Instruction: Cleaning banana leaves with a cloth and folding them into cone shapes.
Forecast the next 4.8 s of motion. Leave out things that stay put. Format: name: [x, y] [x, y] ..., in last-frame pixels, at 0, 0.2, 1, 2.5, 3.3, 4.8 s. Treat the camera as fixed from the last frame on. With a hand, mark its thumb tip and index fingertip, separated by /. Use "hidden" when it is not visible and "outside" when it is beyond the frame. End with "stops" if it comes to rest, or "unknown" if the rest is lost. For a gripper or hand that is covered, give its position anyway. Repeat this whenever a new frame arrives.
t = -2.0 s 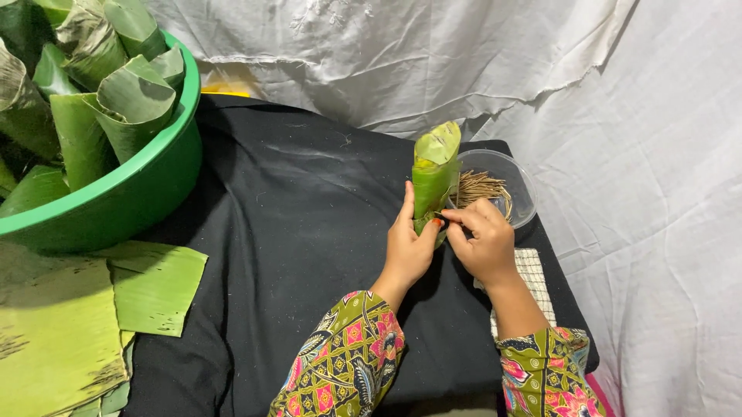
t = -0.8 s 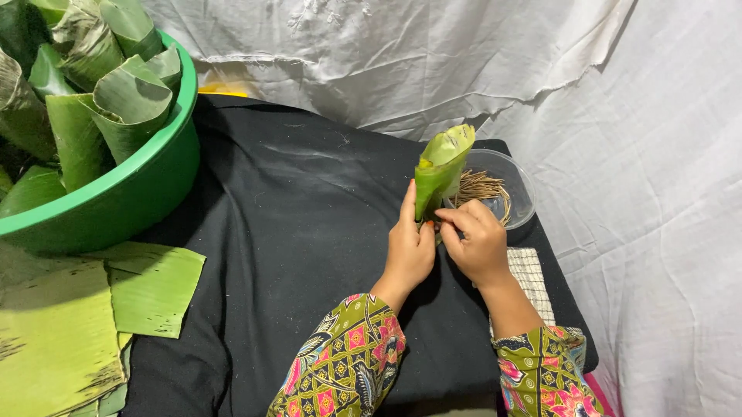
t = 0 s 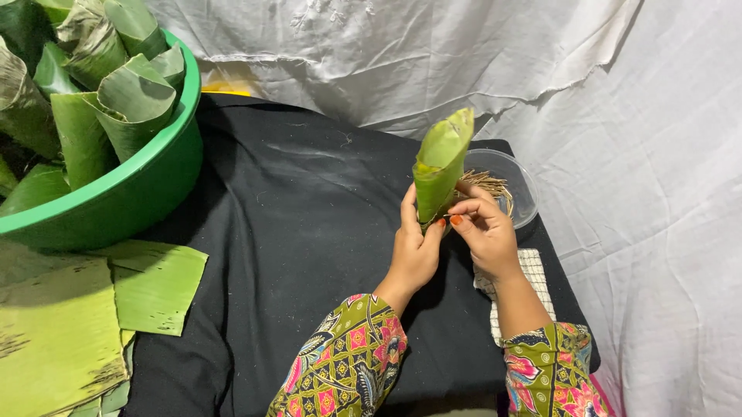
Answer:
rolled banana leaf cone: [438, 174] [436, 174] [439, 192] [400, 199] [400, 200] [394, 197]
thin wooden pin: [446, 215] [444, 218] [449, 226] [444, 219] [431, 222] [429, 217]
left hand: [438, 222]/[416, 178] [439, 224]/[417, 178] [419, 231]/[384, 163] [409, 215]/[402, 218] [415, 216]/[403, 222] [412, 216]/[403, 206]
right hand: [452, 217]/[451, 214] [446, 218]/[446, 213] [454, 227]/[455, 224] [450, 219]/[449, 217] [441, 221]/[435, 222] [439, 221]/[436, 219]

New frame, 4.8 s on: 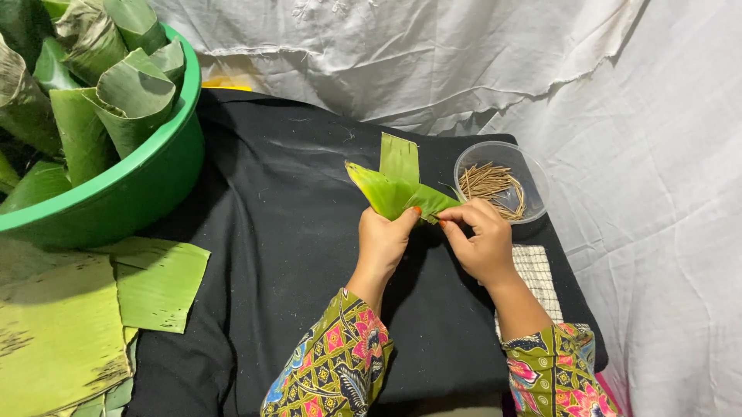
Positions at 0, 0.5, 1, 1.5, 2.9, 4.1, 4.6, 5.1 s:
rolled banana leaf cone: [398, 195] [399, 194] [400, 195] [412, 194] [456, 180] [477, 196] [490, 196] [484, 202]
left hand: [415, 215]/[406, 204] [418, 214]/[408, 203] [420, 215]/[410, 203] [425, 213]/[419, 201] [457, 231]/[445, 190] [421, 215]/[406, 183] [426, 209]/[434, 205] [435, 210]/[454, 230]
right hand: [443, 219]/[440, 217] [443, 218]/[438, 218] [441, 219]/[445, 216] [444, 224]/[449, 187] [434, 252]/[443, 224] [474, 212]/[501, 179] [487, 210]/[517, 182] [476, 226]/[514, 184]

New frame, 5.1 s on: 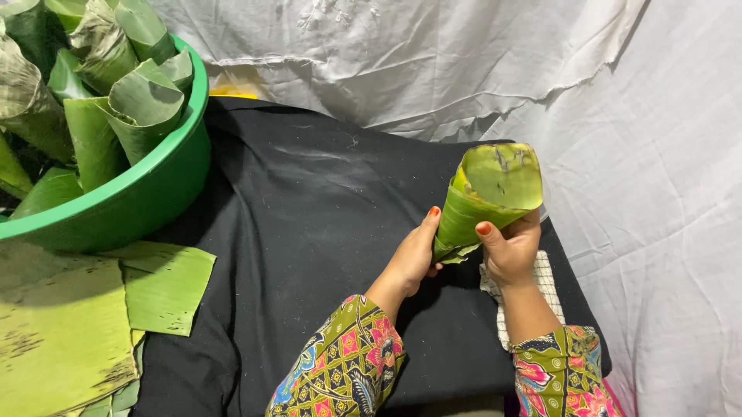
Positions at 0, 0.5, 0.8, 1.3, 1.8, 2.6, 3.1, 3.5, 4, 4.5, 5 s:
rolled banana leaf cone: [485, 202] [471, 206] [399, 198] [282, 196] [170, 143] [84, 72] [86, 69] [84, 72] [78, 77] [74, 98] [64, 106]
left hand: [437, 210]/[456, 230] [427, 212]/[452, 239] [354, 220]/[388, 246] [213, 242]/[242, 265] [65, 177]/[116, 177] [45, 94]/[78, 105] [64, 109]/[79, 109] [67, 116]/[50, 91] [58, 110]/[50, 105] [49, 130]/[24, 108] outside
right hand: [478, 226]/[514, 184] [466, 230]/[494, 185] [406, 225]/[418, 180] [308, 215]/[303, 166] [185, 169]/[171, 133] [71, 96]/[77, 53] [97, 86]/[83, 21] [88, 100]/[93, 76] [83, 102]/[87, 49] [85, 88]/[66, 54] [21, 136]/[13, 98]

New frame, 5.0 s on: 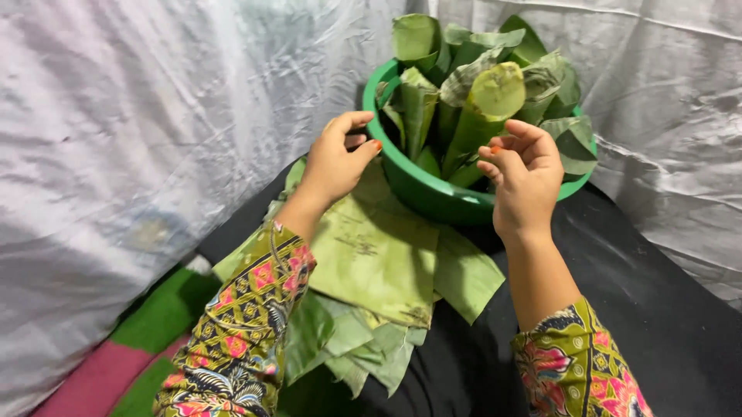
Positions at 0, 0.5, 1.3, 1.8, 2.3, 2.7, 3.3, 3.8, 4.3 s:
rectangular banana leaf sheet with dark streaks: [369, 253] [369, 253] [343, 255] [346, 258] [368, 266] [433, 310] [585, 388] outside outside
left hand: [376, 146]/[370, 120] [274, 241]/[262, 223] [279, 260]/[273, 258] [278, 263]/[273, 263] [278, 276]/[273, 277] [329, 304]/[324, 303] [450, 347]/[441, 342] [522, 387]/[515, 380] [541, 391]/[535, 347]
right hand: [496, 150]/[510, 124] [434, 250]/[440, 230] [405, 299]/[418, 277] [421, 303]/[423, 284] [440, 316]/[446, 294] [499, 368]/[509, 344] outside outside outside

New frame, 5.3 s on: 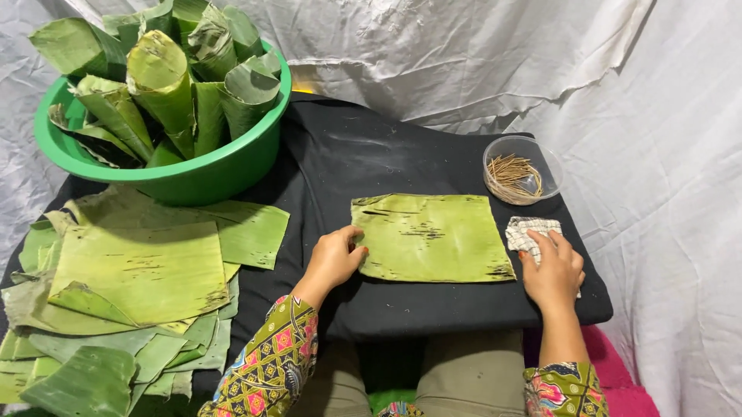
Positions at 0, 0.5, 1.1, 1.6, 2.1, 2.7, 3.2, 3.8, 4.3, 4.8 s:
white checkered cloth: [534, 239] [467, 228] [404, 236] [427, 232] [468, 227] [395, 229] [465, 215] [395, 218] [431, 219] [449, 223]
left hand: [362, 251]/[360, 234] [366, 263]/[357, 223] [371, 271]/[360, 225] [370, 271]/[356, 221] stops
right hand: [522, 257]/[528, 237] [454, 245]/[463, 216] [385, 254]/[386, 229] [411, 249]/[413, 224] [446, 240]/[455, 215] [381, 245]/[380, 222] [448, 223]/[456, 201] [374, 234]/[380, 207] [414, 237]/[417, 211] [428, 237]/[438, 213]

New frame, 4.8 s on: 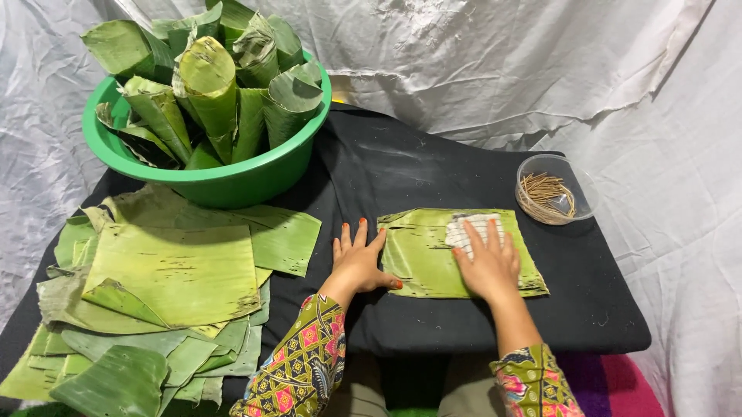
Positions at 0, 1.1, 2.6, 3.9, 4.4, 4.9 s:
white checkered cloth: [475, 236] [489, 247] [468, 230] [487, 245] [467, 261] [467, 261]
right hand: [456, 250]/[466, 226] [475, 266]/[479, 238] [450, 243]/[460, 218] [479, 262]/[483, 237] [509, 258]/[512, 241] [520, 261]/[516, 250]

